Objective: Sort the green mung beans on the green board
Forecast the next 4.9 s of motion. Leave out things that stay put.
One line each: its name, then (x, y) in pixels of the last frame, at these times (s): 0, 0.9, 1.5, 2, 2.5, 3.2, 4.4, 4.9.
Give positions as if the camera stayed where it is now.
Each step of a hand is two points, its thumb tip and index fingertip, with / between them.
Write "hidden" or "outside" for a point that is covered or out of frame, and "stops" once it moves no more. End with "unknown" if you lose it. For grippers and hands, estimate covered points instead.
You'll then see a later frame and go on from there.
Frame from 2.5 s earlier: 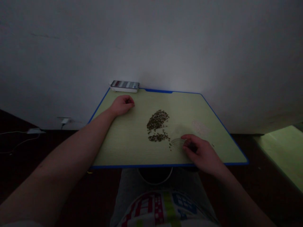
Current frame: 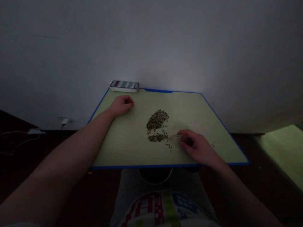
clear plastic protractor: (177, 139) (175, 146) (175, 141) (191, 139) (177, 136) (205, 128) (169, 147) (166, 159)
small cluster of green mung beans: (169, 146) (168, 147) (168, 148) (168, 148) (168, 148) (168, 148) (165, 152) (159, 165)
right hand: (182, 143)/(177, 136) (182, 148)/(177, 142) (180, 146)/(175, 137) (193, 139)/(192, 131) (183, 141)/(179, 132) (208, 127)/(209, 120) (176, 149)/(169, 142) (175, 160)/(166, 152)

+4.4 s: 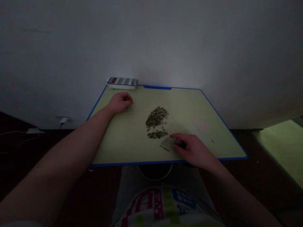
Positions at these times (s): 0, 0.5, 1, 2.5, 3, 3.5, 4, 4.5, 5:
clear plastic protractor: (169, 144) (166, 155) (154, 149) (177, 132) (176, 135) (175, 135) (178, 139) (174, 136) (180, 138)
small cluster of green mung beans: (165, 149) (159, 161) hidden hidden hidden hidden hidden hidden hidden
right hand: (175, 145)/(169, 138) (175, 156)/(166, 148) (162, 148)/(153, 142) (182, 134)/(178, 127) (181, 136)/(176, 130) (180, 137)/(176, 130) (182, 141)/(178, 133) (179, 140)/(175, 130) (183, 139)/(180, 130)

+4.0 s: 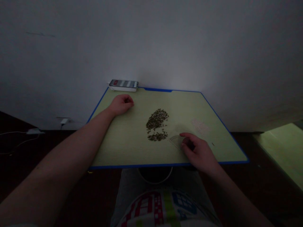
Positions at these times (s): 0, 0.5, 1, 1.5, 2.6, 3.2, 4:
clear plastic protractor: (178, 141) (175, 139) (180, 140) (177, 139) (178, 138) (194, 133) (171, 129)
right hand: (183, 144)/(179, 136) (179, 143)/(176, 133) (183, 142)/(180, 132) (180, 144)/(177, 134) (180, 141)/(176, 133) (196, 134)/(193, 128) (179, 128)/(172, 123)

